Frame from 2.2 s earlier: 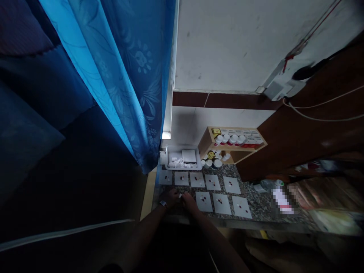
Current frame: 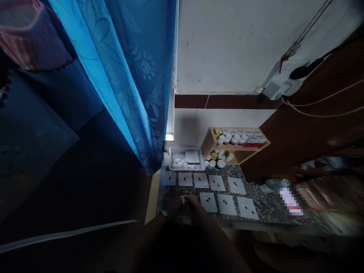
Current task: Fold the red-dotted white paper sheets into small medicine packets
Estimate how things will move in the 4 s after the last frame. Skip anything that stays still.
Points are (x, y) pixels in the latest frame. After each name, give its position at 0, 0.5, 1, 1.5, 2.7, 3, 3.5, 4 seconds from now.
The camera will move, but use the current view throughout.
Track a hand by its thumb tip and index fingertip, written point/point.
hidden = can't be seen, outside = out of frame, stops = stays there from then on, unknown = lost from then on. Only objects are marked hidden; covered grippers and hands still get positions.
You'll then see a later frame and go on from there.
left hand: (179, 207)/(183, 201) (181, 208)/(184, 201) (183, 213)/(185, 201) (184, 214)/(186, 200) (180, 201)/(182, 200) stops

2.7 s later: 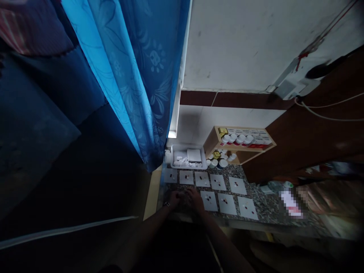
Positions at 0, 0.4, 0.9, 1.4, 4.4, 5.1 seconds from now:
right hand: (188, 198)/(184, 192) (187, 198)/(184, 192) (186, 199)/(183, 196) (184, 199)/(181, 197) (188, 200)/(184, 200) (188, 200)/(186, 200)

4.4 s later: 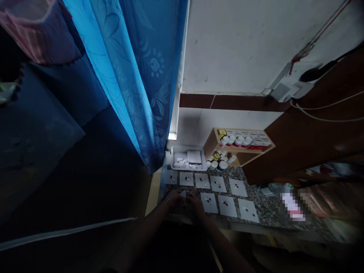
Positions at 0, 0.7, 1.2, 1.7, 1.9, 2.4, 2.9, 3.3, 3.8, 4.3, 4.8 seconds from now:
white paper sheet with red pills: (184, 195) (186, 195) (187, 194) (187, 191) (188, 190) (187, 189) (188, 192) (188, 192) (189, 191) (190, 193) (190, 189)
right hand: (187, 201)/(184, 201) (188, 201)/(185, 201) (188, 198)/(186, 198) (188, 195)/(188, 197) (190, 192)/(190, 194) (189, 193)/(189, 190) (190, 195)/(190, 196) stops

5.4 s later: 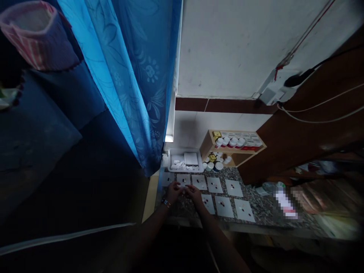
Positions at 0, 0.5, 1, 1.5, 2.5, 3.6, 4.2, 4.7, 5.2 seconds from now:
white paper sheet with red pills: (183, 187) (183, 193) (187, 176) (191, 168) hidden hidden hidden hidden hidden
white paper sheet with red pills: (208, 203) (208, 203) (208, 203) (208, 203) (194, 200) (191, 202) (191, 200) (190, 202) (192, 199)
left hand: (185, 189)/(181, 185) (182, 193)/(180, 189) (182, 189)/(181, 187) (177, 194)/(179, 192) (191, 217)/(191, 209) (189, 219)/(190, 211) (190, 219)/(190, 210) (189, 213)/(188, 213) (187, 200)/(187, 202)
right hand: (185, 189)/(185, 187) (183, 192)/(185, 192) (189, 174)/(190, 176) (198, 172)/(196, 171) unknown

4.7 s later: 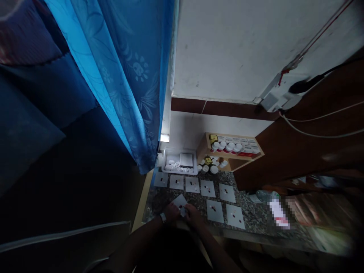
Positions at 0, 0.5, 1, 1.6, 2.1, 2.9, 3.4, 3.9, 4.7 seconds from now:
left hand: (179, 214)/(178, 214) (178, 202)/(178, 204) (178, 202)/(180, 200) (183, 217)/(183, 206) (183, 217)/(182, 205) (177, 214)/(180, 202) (183, 217)/(184, 216) (183, 218)/(183, 217) (178, 208)/(180, 201)
right hand: (188, 214)/(183, 208) (187, 208)/(185, 210) (187, 203)/(186, 205) (187, 203)/(186, 203) (187, 217)/(183, 207) (188, 215)/(182, 205) stops

